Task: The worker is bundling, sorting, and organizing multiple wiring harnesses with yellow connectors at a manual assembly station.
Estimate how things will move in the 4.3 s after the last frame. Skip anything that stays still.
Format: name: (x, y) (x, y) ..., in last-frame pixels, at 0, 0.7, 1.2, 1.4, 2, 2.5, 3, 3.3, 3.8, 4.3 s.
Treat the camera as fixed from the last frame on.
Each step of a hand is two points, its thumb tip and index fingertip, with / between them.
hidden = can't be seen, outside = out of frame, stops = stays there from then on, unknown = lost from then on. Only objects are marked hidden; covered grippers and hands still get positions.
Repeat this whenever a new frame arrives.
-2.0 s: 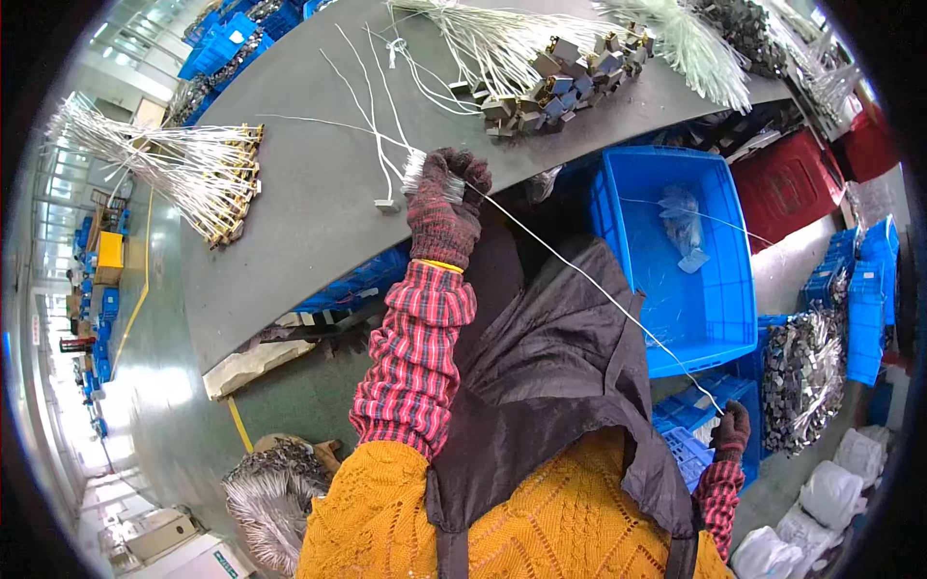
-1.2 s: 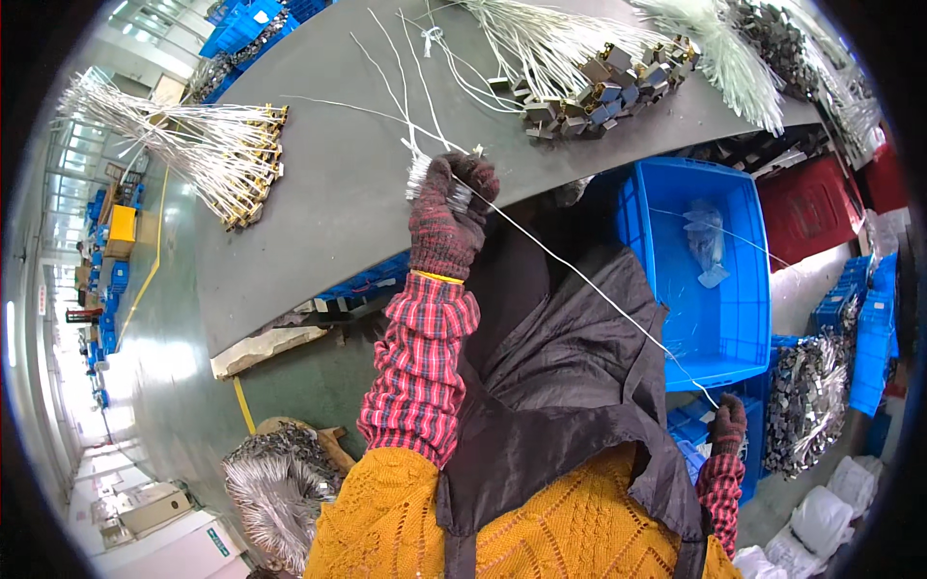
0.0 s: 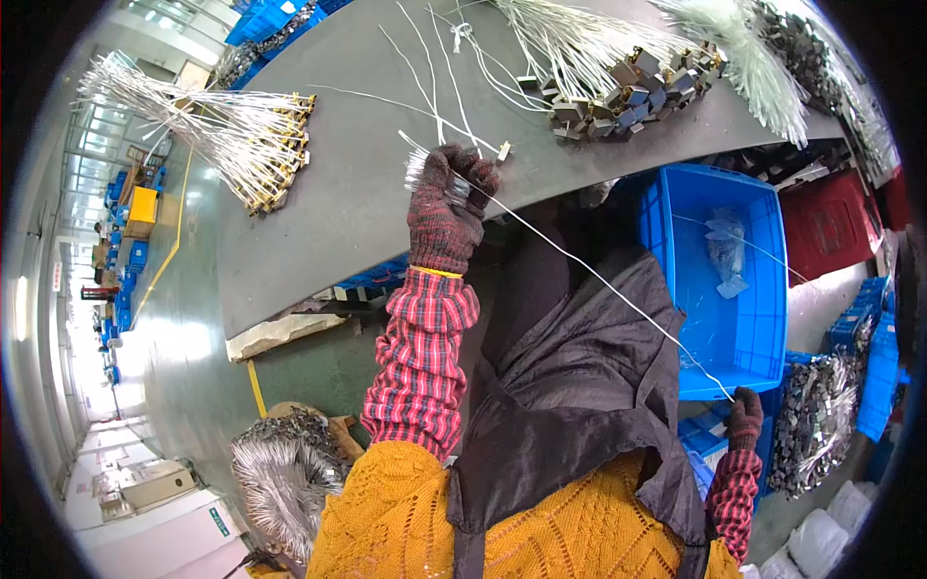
bunch of short white sleeves: (424, 172) (474, 187) (465, 159) (377, 148) (583, 187) (511, 173) (484, 165) (454, 168) (412, 187) (468, 177)
white wire with yellow connector: (568, 256) (474, 141) (427, 109) (427, 97) stops
white wire with yellow connector: hidden hidden hidden hidden (596, 166) (621, 287) (604, 282) (560, 317) (522, 255) (512, 182)
left hand: (432, 157)/(453, 152) (483, 170)/(509, 168) (486, 163)/(485, 166) (405, 150)/(407, 151) (608, 180)/(621, 187) (522, 155)/(541, 153) (500, 148)/(516, 144) (474, 153)/(490, 149) (441, 166)/(451, 168) (492, 159)/(504, 157)
right hand: (737, 401)/(738, 389) (592, 277)/(597, 239) (512, 190)/(522, 144) (571, 115)/(561, 94) (646, 367)/(657, 344) (724, 456)/(730, 443) (727, 451)/(731, 439) (725, 391)/(727, 378) (670, 372)/(664, 363) (657, 349)/(664, 317)

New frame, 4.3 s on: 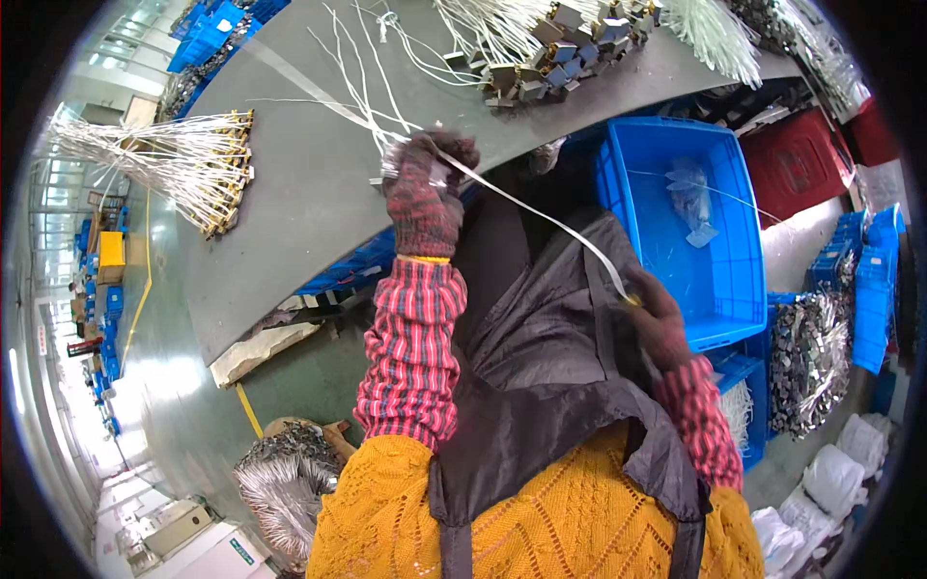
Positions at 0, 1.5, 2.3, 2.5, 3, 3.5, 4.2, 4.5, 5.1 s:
bunch of short white sleeves: (398, 162) (494, 161) (438, 148) (426, 150) (546, 199) (413, 169) (377, 157) (381, 160) (342, 163)
white wire with yellow connector: (449, 159) (344, 107) stops
white wire with yellow connector: hidden (511, 94) (586, 236) (584, 235) (475, 102) (497, 174) (554, 217) (555, 223) (370, 132)
left hand: (420, 139)/(432, 135) (533, 174)/(530, 163) (462, 130)/(473, 131) (445, 132)/(455, 131) (569, 194)/(576, 189) (433, 149)/(452, 145) (400, 134)/(411, 129) (406, 136)/(419, 129) (462, 165)/(477, 165)
right hand: (628, 308)/(629, 274) (553, 210)/(548, 192) (726, 406)/(728, 398) (729, 402)/(731, 394) (623, 260)/(611, 251) (682, 326)/(676, 323) (721, 382)/(721, 374) (717, 383)/(716, 377) (504, 209)/(510, 163)

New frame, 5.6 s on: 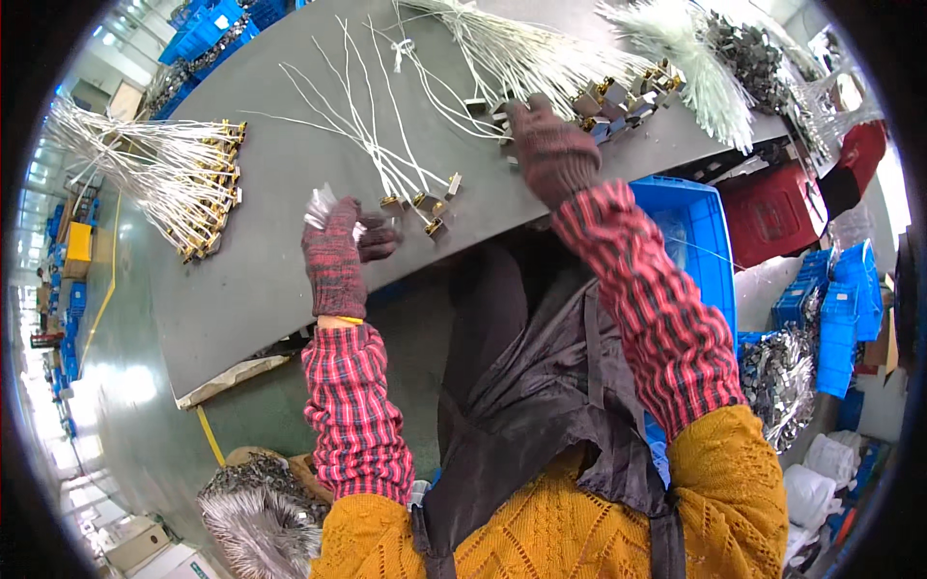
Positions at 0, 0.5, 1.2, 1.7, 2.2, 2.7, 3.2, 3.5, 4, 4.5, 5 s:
bunch of short white sleeves: (324, 208) (501, 225) (543, 230) (501, 216) (451, 211) (506, 238) (481, 209) (466, 206) (440, 247) (359, 174) (531, 220)
white wire with yellow connector: hidden (545, 73) (589, 186) (604, 318) (582, 313) (597, 277) (605, 317) (594, 308) (435, 185) (394, 148) (394, 148)
white wire with yellow connector: hidden hidden (555, 132) (555, 132) (555, 132) (555, 132) (555, 132) (555, 132) (555, 132) (555, 132) (555, 157)
left hand: (350, 201)/(360, 206) (528, 227)/(539, 219) (575, 242)/(585, 239) (522, 209)/(536, 208) (472, 196)/(485, 195) (529, 234)/(535, 235) (531, 214)/(519, 200) (508, 200)/(503, 187) (480, 224)/(483, 216) (385, 180)/(391, 191) (566, 244)/(565, 230)
right hand: (519, 149)/(516, 113) (578, 130)/(574, 130) (588, 332)/(595, 311) (694, 445)/(694, 434) (698, 440)/(698, 432) (693, 434)/(693, 426) (691, 455)/(692, 446) (696, 442)/(695, 435) (561, 304)/(567, 259) (501, 221)/(504, 165) (573, 298)/(572, 279)

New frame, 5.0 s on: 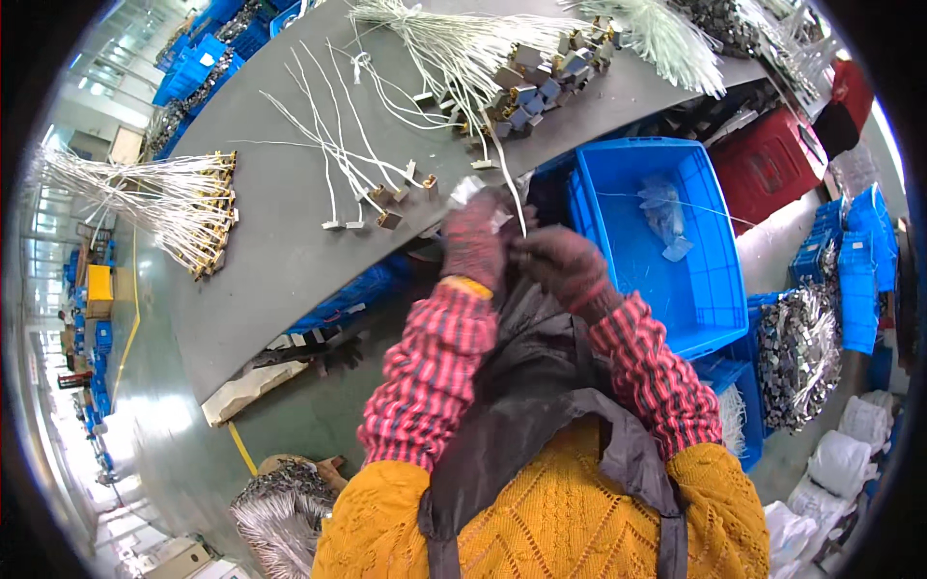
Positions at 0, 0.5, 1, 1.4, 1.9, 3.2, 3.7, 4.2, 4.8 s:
bunch of short white sleeves: (469, 194) (453, 187) (410, 184) (329, 202) (339, 207) (436, 191) (432, 186) (403, 183) (381, 182)
white wire with yellow connector: (492, 133) (568, 273) (552, 271) (492, 251) (502, 261) (333, 156) (333, 156) (333, 156) hidden
white wire with yellow connector: (462, 98) (462, 98) (462, 98) (462, 98) (462, 98) (463, 120) (561, 267) (550, 268) (307, 138)
left hand: (507, 211)/(506, 198) (475, 183)/(486, 178) (434, 178)/(442, 168) (344, 184)/(356, 177) (356, 192)/(368, 184) (478, 202)/(472, 202) (456, 181)/(461, 173) (426, 174)/(435, 166) (396, 180)/(411, 179)
right hand: (528, 263)/(524, 245) (699, 416)/(697, 410) (699, 402)/(697, 394) (693, 360)/(693, 350) (694, 374)/(693, 365) (498, 256)/(483, 231) (697, 411)/(699, 400) (694, 396)/(695, 386) (421, 194)/(427, 157)

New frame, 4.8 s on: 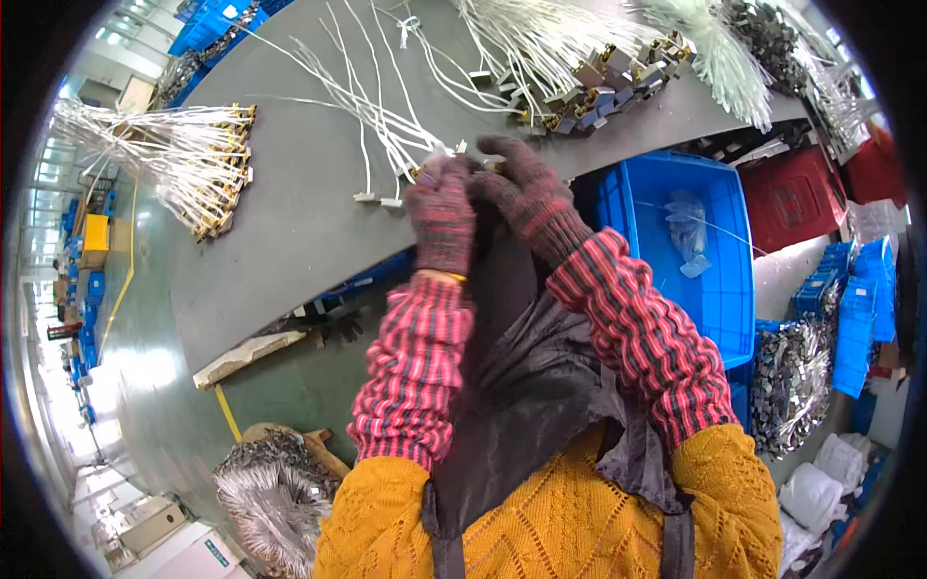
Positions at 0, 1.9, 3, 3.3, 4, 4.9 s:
bunch of short white sleeves: (435, 161) (468, 170) (445, 216) (407, 226) (564, 177) (453, 163)
white wire with yellow connector: (355, 98) (380, 122) (380, 122) hidden hidden hidden
white wire with yellow connector: hidden (589, 276) (384, 128) (392, 76) (394, 116) (394, 116)
white wire with yellow connector: hidden hidden hidden hidden (585, 137) (589, 295)
left hand: (453, 161)/(468, 162) (508, 178)/(509, 162) (490, 205)/(493, 200) (458, 229)/(447, 216) (596, 176)/(606, 181) (479, 156)/(483, 150)
right hand: (481, 182)/(490, 142) (690, 407)/(692, 396) (503, 221)/(508, 186) (487, 187)/(493, 143) (640, 306)/(651, 293) (705, 416)/(708, 406)

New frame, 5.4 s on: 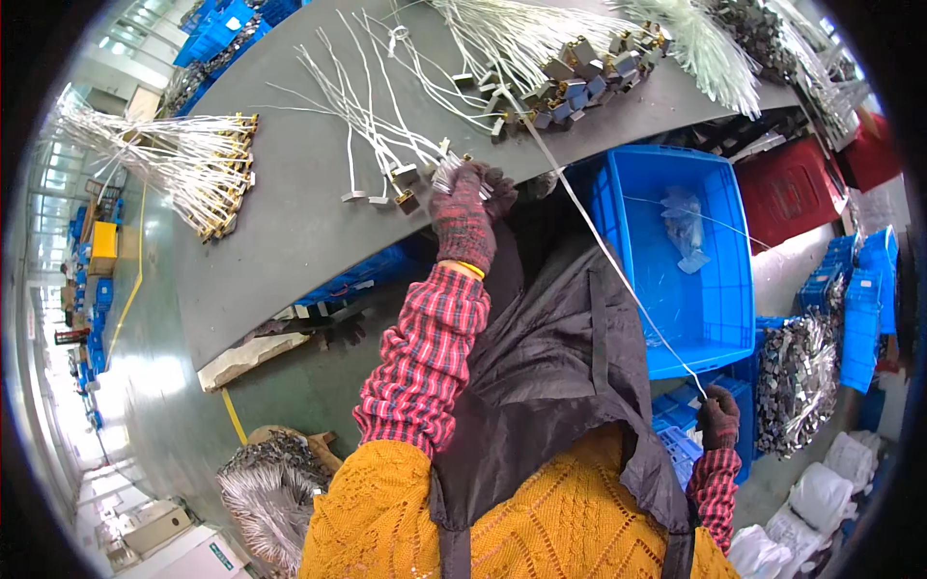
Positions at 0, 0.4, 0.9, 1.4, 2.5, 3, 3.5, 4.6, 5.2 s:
bunch of short white sleeves: (449, 177) (434, 160) (408, 162) hidden (320, 174) (310, 197) (405, 167) (431, 218) (440, 183)
white wire with yellow connector: (601, 242) (576, 265) (562, 267) (424, 144) (372, 89) (358, 99) stops
white wire with yellow connector: (430, 93) (430, 93) (430, 93) (430, 93) (430, 93) (422, 98) (444, 134) (456, 137) (464, 151)
small loose bunch of white wires with connectors: (366, 124) (366, 124) (366, 124) (366, 124) (345, 125) (311, 122) (327, 140) stops
left hand: (471, 164)/(480, 163) (467, 152)/(475, 147) (434, 148)/(449, 146) (496, 194)/(517, 197) (323, 184)/(321, 189) (332, 175)/(353, 174) (445, 157)/(447, 154) (475, 206)/(467, 207) (472, 175)/(476, 177)
right hand: (710, 399)/(711, 389) (713, 418)/(714, 410) (713, 403)/(714, 395) (588, 285)/(596, 242) (423, 174)/(410, 152) (515, 127)/(511, 119) (520, 229)/(530, 202) (494, 302)/(489, 273) (512, 285)/(531, 233)

